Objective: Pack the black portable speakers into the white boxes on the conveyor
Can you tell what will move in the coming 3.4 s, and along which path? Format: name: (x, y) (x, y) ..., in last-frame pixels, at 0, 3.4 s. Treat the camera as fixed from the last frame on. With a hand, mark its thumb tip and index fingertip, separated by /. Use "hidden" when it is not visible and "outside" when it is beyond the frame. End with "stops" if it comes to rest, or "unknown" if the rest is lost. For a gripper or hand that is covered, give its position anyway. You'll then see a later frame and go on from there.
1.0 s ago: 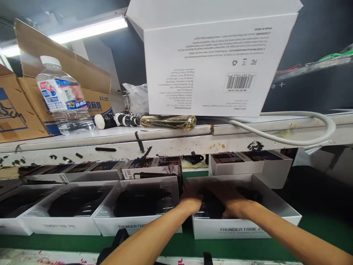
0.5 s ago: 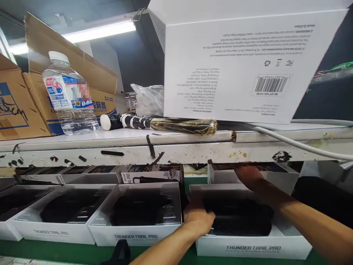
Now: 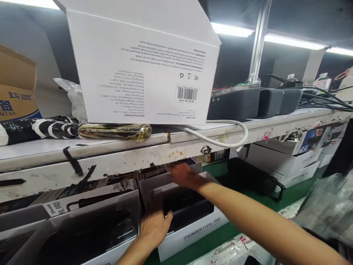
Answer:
black portable speaker: (182, 208) (172, 207)
white Thunder Trail Pro box: (185, 217) (176, 223)
printed box lid: (168, 177) (157, 182)
left hand: (170, 213)/(166, 199) (182, 220)/(177, 184)
right hand: (169, 173)/(171, 171) (208, 186)/(217, 191)

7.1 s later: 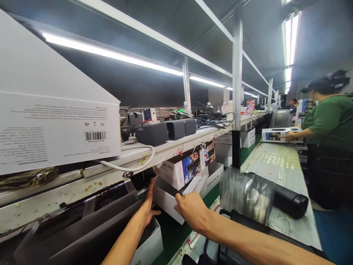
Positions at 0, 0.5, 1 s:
white Thunder Trail Pro box: hidden (168, 204) (158, 219)
printed box lid: hidden (171, 178) (163, 185)

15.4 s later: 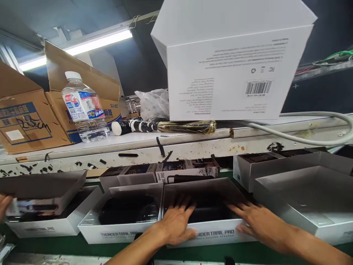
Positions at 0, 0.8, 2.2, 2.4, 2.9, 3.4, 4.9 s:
black portable speaker: (205, 207) (202, 197) (188, 204) stops
black portable speaker: hidden hidden outside outside hidden outside (268, 205)
white Thunder Trail Pro box: (205, 215) (202, 206) (188, 211) stops
white Thunder Trail Pro box: (309, 202) (309, 202) (309, 202) (309, 202) (309, 202) (309, 202) (286, 211)
left hand: (198, 244)/(196, 205) (193, 223)/(193, 197) (310, 262)/(291, 213) outside/(308, 225) outside outside/(352, 235) (271, 227)/(244, 191)
right hand: (242, 227)/(225, 206) (204, 174)/(198, 159) unknown

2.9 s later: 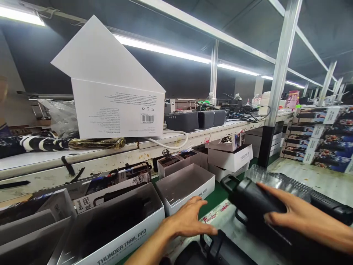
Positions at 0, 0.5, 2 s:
black portable speaker: (265, 212) (208, 200) (180, 196)
left hand: (221, 238)/(209, 202) (199, 193)/(202, 195) (177, 210)/(168, 190)
right hand: (264, 212)/(255, 186) (213, 178)/(207, 184) (186, 199)/(171, 185)

